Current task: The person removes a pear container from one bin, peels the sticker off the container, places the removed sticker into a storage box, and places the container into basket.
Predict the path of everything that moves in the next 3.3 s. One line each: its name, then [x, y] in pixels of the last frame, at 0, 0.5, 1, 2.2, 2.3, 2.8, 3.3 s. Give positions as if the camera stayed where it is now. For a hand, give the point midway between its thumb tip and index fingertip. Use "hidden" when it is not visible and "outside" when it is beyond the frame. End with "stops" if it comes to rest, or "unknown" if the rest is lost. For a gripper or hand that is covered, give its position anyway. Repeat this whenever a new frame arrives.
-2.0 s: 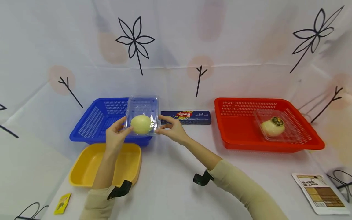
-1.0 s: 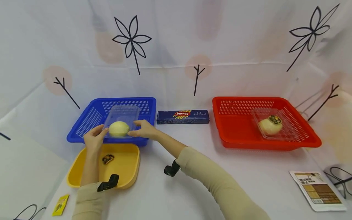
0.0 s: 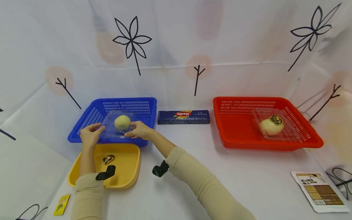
clear plastic container with pear: [118, 125] [116, 125] [115, 125] [112, 123] [110, 123] stops
left hand: [105, 125] [104, 126] [103, 127] [128, 121] [127, 121] [127, 118] [131, 116]
right hand: [131, 130] [130, 132] [131, 129] [162, 127] [169, 126] [216, 123] [257, 123]

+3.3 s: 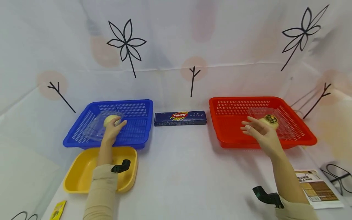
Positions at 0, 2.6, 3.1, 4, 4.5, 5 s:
clear plastic container with pear: [269, 122] hidden [246, 123] [245, 123] [248, 121] [251, 115]
round black and yellow sticker: [271, 119] hidden [247, 119] [247, 118] [249, 113] [252, 108]
left hand: [127, 119] [242, 121] [244, 123] [245, 121] [244, 119] [245, 116]

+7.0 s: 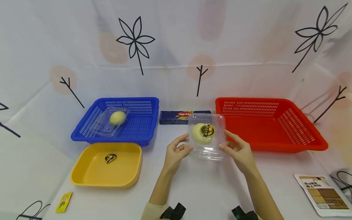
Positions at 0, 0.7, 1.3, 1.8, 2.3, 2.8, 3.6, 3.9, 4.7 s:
clear plastic container with pear: [207, 136] [193, 148] [193, 157] stops
round black and yellow sticker: [207, 130] [194, 144] [194, 152] stops
left hand: [196, 142] [186, 154] [188, 163] [188, 155] [194, 146] [199, 146] [200, 147] stops
right hand: [228, 139] [213, 152] [211, 159] [211, 157] [210, 150] stops

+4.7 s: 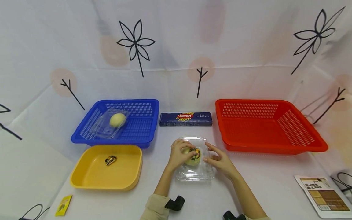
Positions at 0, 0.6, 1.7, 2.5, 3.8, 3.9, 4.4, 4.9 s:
left hand: [200, 151] [199, 148] [197, 149] [195, 149] [194, 149] stops

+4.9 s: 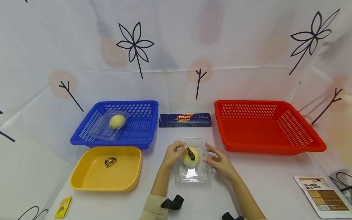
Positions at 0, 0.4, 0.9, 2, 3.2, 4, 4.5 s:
round black and yellow sticker: [191, 154] [190, 154] [190, 154] [189, 153] [182, 156] [128, 163] [119, 167]
left hand: [192, 149] [192, 149] [192, 148] [191, 147] [183, 153] [127, 162] [118, 166]

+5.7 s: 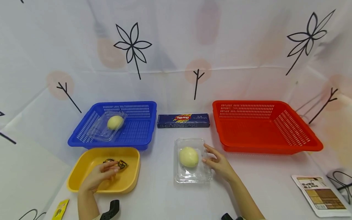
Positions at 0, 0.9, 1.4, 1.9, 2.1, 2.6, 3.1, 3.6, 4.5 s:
left hand: [122, 167] [122, 167] [121, 166] [114, 159] [118, 156] [144, 152] [170, 153] [182, 158] [182, 160]

